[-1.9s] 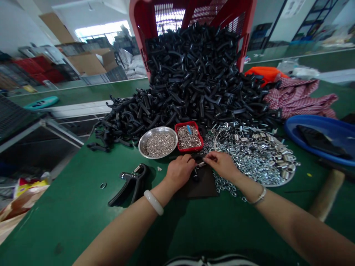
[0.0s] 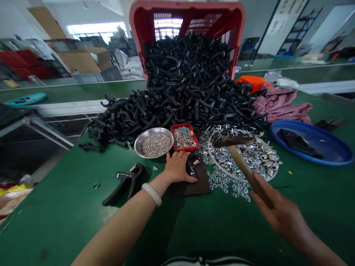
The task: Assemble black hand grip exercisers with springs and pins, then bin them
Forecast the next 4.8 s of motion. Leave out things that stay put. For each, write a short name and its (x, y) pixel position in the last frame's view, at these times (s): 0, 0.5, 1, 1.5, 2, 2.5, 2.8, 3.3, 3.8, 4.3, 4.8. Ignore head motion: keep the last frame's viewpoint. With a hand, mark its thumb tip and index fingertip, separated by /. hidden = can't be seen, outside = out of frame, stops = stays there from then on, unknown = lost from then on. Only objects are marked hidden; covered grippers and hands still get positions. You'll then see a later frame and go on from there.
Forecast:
wooden-handled hammer: (242, 164) (280, 173) (288, 180) stops
blue-handled pick tool: (185, 132) (185, 132) (185, 132) (185, 132) (185, 132) (188, 122) (197, 137) (203, 152) (203, 151) (197, 150) (199, 150)
left hand: (197, 181)/(190, 152) (195, 182)/(187, 153) (194, 176)/(188, 161) (188, 148)/(183, 164) (192, 173)/(182, 152) (192, 171)/(183, 150) (191, 171)/(183, 150) (183, 162)/(183, 150) stops
right hand: (251, 194)/(251, 172) (280, 194)/(288, 177) (239, 175)/(235, 160) (196, 161)/(196, 162) (190, 139)/(190, 138) (186, 127)/(188, 124) (192, 140)/(193, 139) (194, 154)/(199, 150) (193, 152)/(200, 150) (189, 155)/(192, 151) (192, 152)/(198, 148)

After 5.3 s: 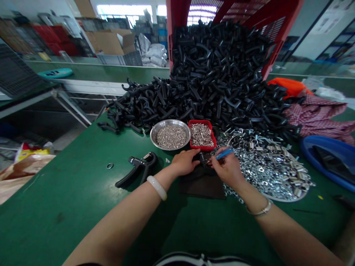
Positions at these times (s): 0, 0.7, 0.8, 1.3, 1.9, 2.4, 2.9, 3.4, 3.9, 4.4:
blue-handled pick tool: (222, 154) (199, 125) (195, 126) stops
left hand: (199, 162)/(200, 150) (176, 144)/(174, 140) (175, 144)/(173, 141) (170, 138)/(169, 138) (172, 137)/(171, 137) (200, 157)/(199, 157) (201, 159)/(199, 158) (200, 158)/(199, 158) (201, 158)/(198, 158) (207, 151)/(205, 155)
right hand: (210, 157)/(213, 155) (200, 130)/(201, 129) (193, 131)/(193, 129) (178, 137)/(177, 138) (179, 135)/(177, 136) (215, 151)/(211, 149) (220, 162)/(215, 157) (220, 162)/(214, 158) (219, 166)/(210, 158) (208, 153)/(206, 153)

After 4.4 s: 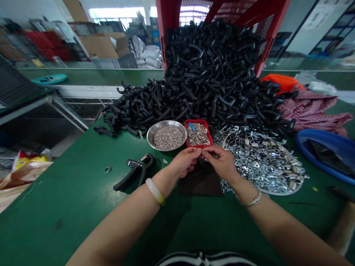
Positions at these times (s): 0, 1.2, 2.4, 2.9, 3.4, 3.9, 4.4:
wooden-handled hammer: (345, 224) (345, 224) (345, 224) (345, 224) outside (266, 173) (243, 182)
left hand: (203, 150)/(201, 154) (190, 157)/(191, 157) (200, 166)/(214, 160) (200, 170)/(203, 164) (198, 176)/(204, 163) stops
right hand: (203, 152)/(202, 152) (204, 165)/(202, 165) (211, 176)/(206, 166) unknown

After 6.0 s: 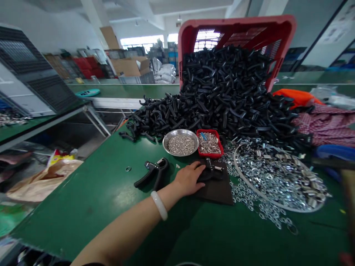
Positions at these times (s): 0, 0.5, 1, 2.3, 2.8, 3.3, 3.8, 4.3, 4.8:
black hand grip exerciser: (207, 172) (172, 169) (155, 172) (149, 171) stops
small metal fitting: hidden hidden hidden (273, 146) (274, 143) (276, 146) (295, 168) (304, 212) (301, 252)
left hand: (203, 185)/(204, 165) (179, 176)/(168, 161) (169, 171)/(160, 164) (239, 149)/(238, 148) (246, 151)/(244, 149) (247, 147)/(248, 146) (246, 163)/(245, 160) (242, 161)/(244, 157) (240, 175)/(238, 173)

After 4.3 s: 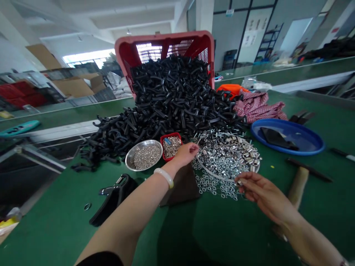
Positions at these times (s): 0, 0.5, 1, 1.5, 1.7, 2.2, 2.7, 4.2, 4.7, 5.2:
black plastic grip handle: hidden hidden hidden hidden hidden hidden hidden (192, 171) (191, 172) (183, 172)
small metal fitting: (239, 182) (244, 215) (204, 182) (201, 172) (196, 170) (192, 165) (202, 159) (191, 153) (190, 154) hidden
left hand: (199, 154)/(201, 150) (200, 167)/(200, 166) (200, 184)/(198, 189) (196, 174)/(194, 178) (194, 172)/(193, 176) (195, 170)/(195, 172) (188, 141)/(185, 140) (192, 157)/(198, 162) (191, 156)/(195, 163) (184, 156)/(187, 164)
right hand: (241, 179)/(239, 178) (245, 210)/(243, 207) (203, 184)/(204, 181) (200, 167)/(203, 171) (196, 164)/(199, 169) (192, 162)/(193, 162) (201, 156)/(201, 158) (192, 148)/(191, 148) (188, 149)/(189, 150) (200, 143)/(200, 145)

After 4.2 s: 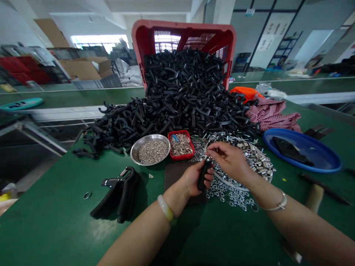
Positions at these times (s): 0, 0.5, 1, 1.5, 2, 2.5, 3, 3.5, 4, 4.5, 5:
black plastic grip handle: (204, 174) (203, 176) (194, 175) (193, 177) (195, 179) (191, 177) (190, 176) (188, 177) (184, 177) (182, 171) (183, 165)
steel coil spring: hidden hidden hidden hidden hidden hidden hidden (211, 138) (186, 158) (184, 156) (181, 158)
left hand: (205, 160)/(211, 166) (205, 158)/(209, 167) (196, 158)/(200, 167) (192, 161)/(197, 168) (195, 161)/(201, 170) (196, 159)/(197, 167) (194, 159)/(195, 164) (191, 160)/(193, 165) (181, 160)/(190, 168) (175, 167)/(186, 173) (189, 161)/(189, 165)
right hand: (210, 151)/(207, 151) (205, 151)/(204, 152) (214, 146)/(213, 148) (225, 166)/(222, 163) (200, 167)/(198, 164) (197, 167)/(197, 165) (210, 145)/(210, 141) (211, 141)/(213, 139) (192, 172)/(189, 164) (191, 188)/(183, 179) (195, 164)/(196, 168)

